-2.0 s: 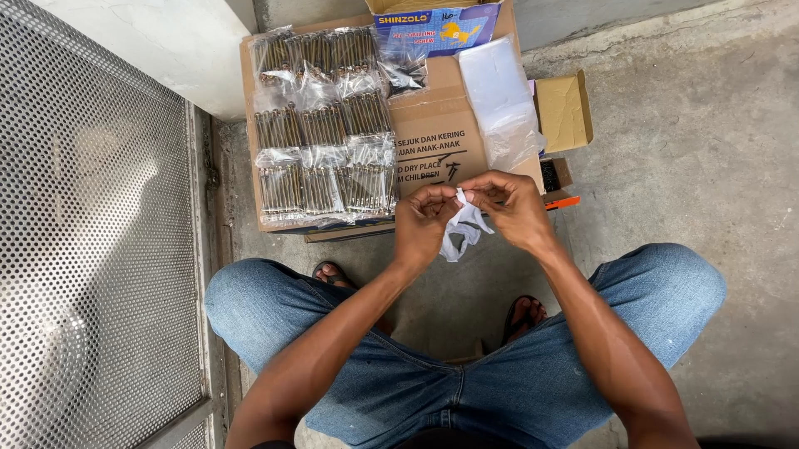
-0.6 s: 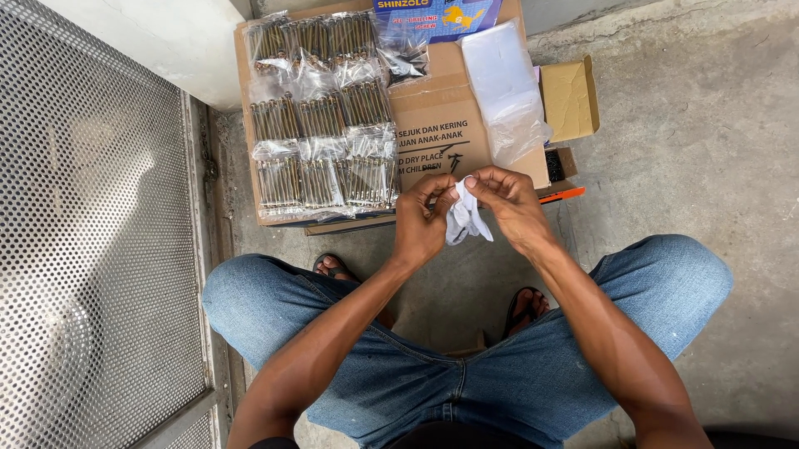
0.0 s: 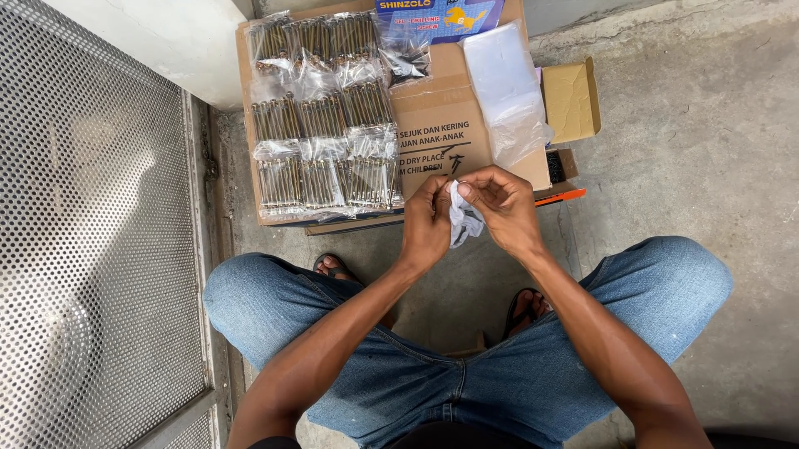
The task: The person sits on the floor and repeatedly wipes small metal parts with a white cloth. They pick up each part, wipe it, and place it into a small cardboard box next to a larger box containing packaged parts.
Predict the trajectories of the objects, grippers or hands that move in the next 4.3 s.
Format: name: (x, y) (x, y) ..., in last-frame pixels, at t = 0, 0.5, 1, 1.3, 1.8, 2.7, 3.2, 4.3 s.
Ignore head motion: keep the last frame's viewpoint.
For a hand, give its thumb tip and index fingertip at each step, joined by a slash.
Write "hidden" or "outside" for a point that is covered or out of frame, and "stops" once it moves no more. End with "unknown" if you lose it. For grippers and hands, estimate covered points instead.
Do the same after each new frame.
left hand: (449, 186)/(461, 187) (463, 195)/(462, 188) (455, 188)/(463, 186) (461, 195)/(462, 182) (464, 198)/(466, 197) (461, 202)/(467, 199) (457, 198)/(466, 198) (455, 210)/(463, 216)
right hand: (456, 186)/(459, 180) (470, 178)/(473, 175) (465, 188)/(465, 180) (475, 180)/(469, 183) (472, 198)/(472, 193) (467, 201)/(468, 193) (469, 193)/(468, 182) (465, 176)/(462, 172)

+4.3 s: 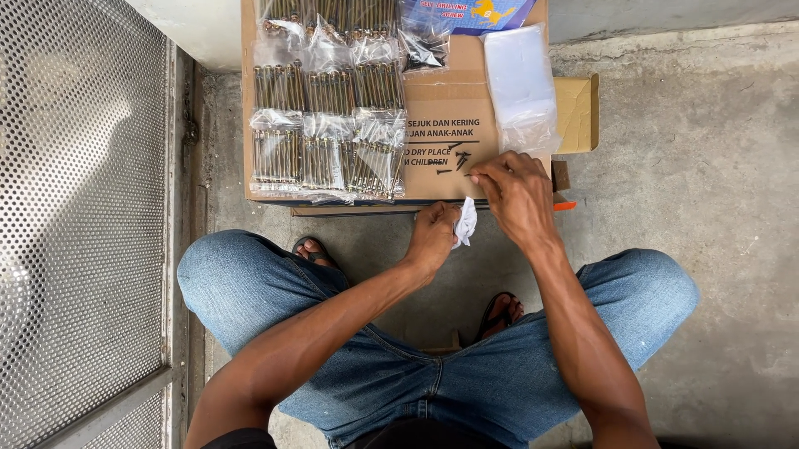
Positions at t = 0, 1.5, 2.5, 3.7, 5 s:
white cloth: (466, 222) (466, 214) (480, 225) (494, 214) (497, 222)
small black screw: hidden hidden (475, 186) (490, 171) (482, 167)
left hand: (457, 210)/(464, 218) (465, 202)/(464, 210) (472, 188)/(472, 186) (486, 177)/(489, 177) (483, 173)/(480, 167)
right hand: (475, 177)/(473, 173) (528, 180)/(529, 181) (480, 193)/(483, 182) (503, 171)/(503, 171) (497, 174)/(496, 163)

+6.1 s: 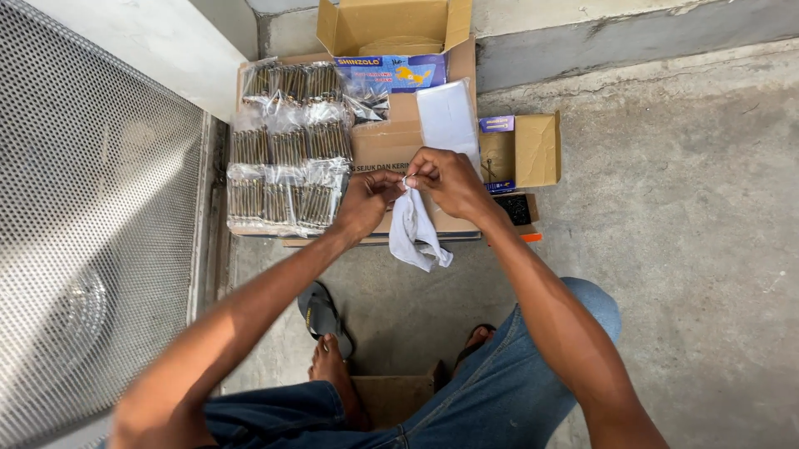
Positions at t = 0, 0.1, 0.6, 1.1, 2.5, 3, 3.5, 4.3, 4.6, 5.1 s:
white cloth: (413, 231) (414, 227) (398, 228) (404, 230) (391, 225) (389, 226) (392, 225) (384, 225) (362, 229) (389, 242)
small black screw: (404, 180) (403, 171) (399, 181) (406, 192) (384, 182) (382, 181) (386, 182) (380, 177) (392, 186) (396, 190)
left hand: (407, 187)/(410, 181) (405, 181)/(410, 173) (394, 187)/(396, 182) (403, 194)/(408, 202) (379, 178)/(387, 194) (373, 176)/(379, 199) (385, 186)/(386, 188) (366, 176)/(370, 198) (346, 195)/(354, 211) (377, 216)/(365, 198)
right hand: (409, 183)/(409, 173) (406, 177)/(407, 168) (403, 187)/(404, 181) (407, 195)/(401, 187) (387, 187)/(388, 183) (387, 180)/(392, 189) (388, 186)/(388, 182) (385, 177)/(387, 181) (401, 183)/(403, 187) (394, 196)/(401, 181)

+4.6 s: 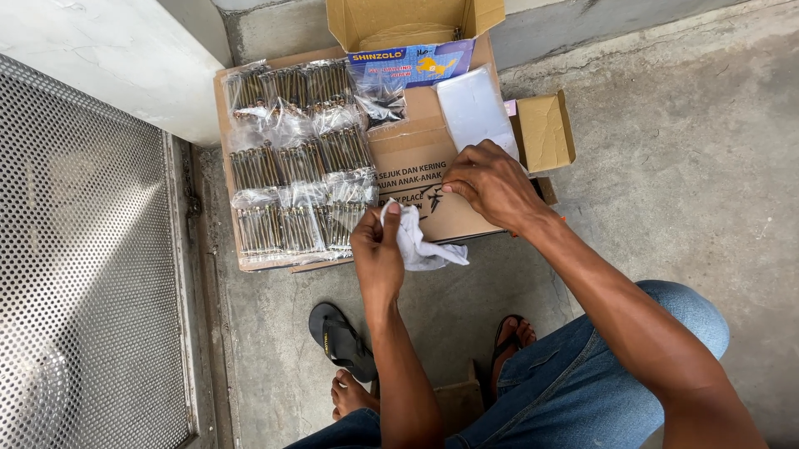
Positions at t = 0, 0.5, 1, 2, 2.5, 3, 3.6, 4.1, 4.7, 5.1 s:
white cloth: (418, 243) (436, 251) (445, 251) (440, 267) (443, 268) (438, 271) (432, 251) (449, 238) (455, 240) (450, 247)
small black screw: hidden hidden hidden hidden hidden hidden (537, 131) (437, 187) (443, 196) (435, 201)
left hand: (393, 207)/(405, 224) (418, 225)/(399, 207) (423, 198)/(412, 185) (432, 222)/(418, 217) (432, 218)/(424, 216) (422, 214)/(418, 222) (419, 207)/(419, 215) (432, 198)/(436, 202) (448, 198)/(449, 199) (444, 209)/(452, 218)
right hand: (448, 185)/(451, 189) (435, 200)/(439, 182) (436, 190)/(436, 180) (532, 188)/(534, 189) (533, 214)/(531, 204) (518, 215)/(527, 192) (544, 126)/(544, 121) (448, 192)/(448, 187) (445, 194)/(446, 193) (440, 197)/(442, 197)

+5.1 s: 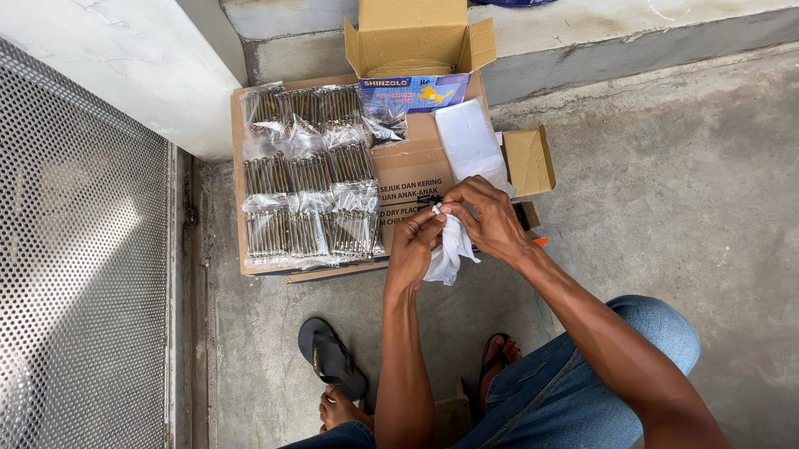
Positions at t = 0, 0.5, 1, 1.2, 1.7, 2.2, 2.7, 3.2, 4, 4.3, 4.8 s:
white cloth: (451, 249) (449, 250) (450, 245) (452, 243) (448, 246) (451, 238) (444, 235) (422, 255) (439, 261) (462, 276) (437, 252)
left hand: (446, 215)/(453, 223) (445, 215)/(437, 207) (441, 207)/(449, 211) (447, 211)/(444, 214) (445, 213)/(432, 204) (443, 203)/(442, 201) (431, 204)/(428, 198) (417, 224)/(418, 224) (442, 248)/(443, 251) (462, 261)/(460, 266) (430, 226)/(432, 235)
right hand: (443, 204)/(444, 203) (440, 206)/(440, 201) (441, 202)/(437, 196) (441, 199)/(440, 196) (437, 209)/(441, 201) (448, 189)/(452, 197) (443, 192)/(439, 184) (443, 200)/(444, 193) (539, 168)/(537, 172) (501, 239)/(505, 222) (498, 225)/(503, 220)

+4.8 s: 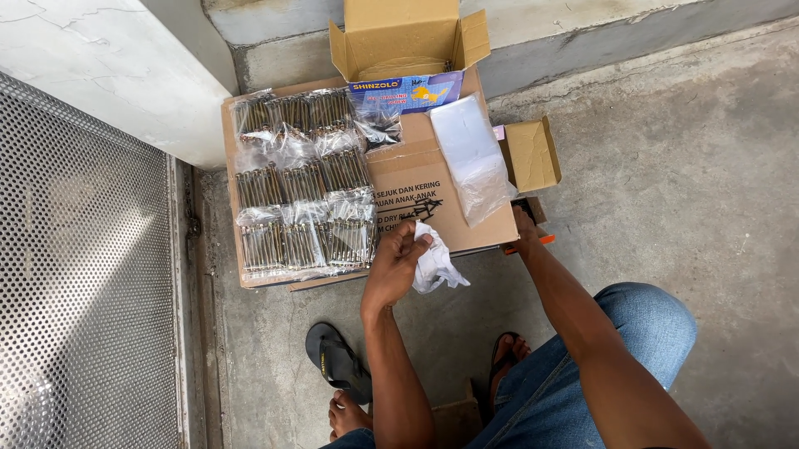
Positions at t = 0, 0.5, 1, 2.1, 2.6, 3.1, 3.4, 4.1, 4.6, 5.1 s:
white cloth: (433, 262) (428, 254) (451, 250) (468, 234) (458, 245) (455, 244) (457, 242) (455, 241) (447, 245) (442, 247)
small black screw: hidden (515, 179) (441, 214) (463, 207) (444, 216) (440, 208) (436, 213) (442, 205) (439, 219) (431, 214)
left hand: (425, 235)/(428, 245) (410, 225)/(411, 229) (432, 216)/(429, 219) (451, 214)/(450, 209) (432, 215)/(446, 230) (438, 218)/(438, 213) (433, 219)/(450, 225) (442, 219)/(432, 212) (432, 224)/(432, 215) (422, 227)/(424, 222)
right hand: (501, 223)/(507, 217) (520, 180)/(513, 178) (441, 214)/(439, 207) (469, 206)/(457, 210) (452, 222)/(448, 219) (445, 208)/(447, 210) (445, 216)/(444, 215) (447, 200)/(442, 202) (445, 211)/(435, 213) (436, 214)/(434, 210)

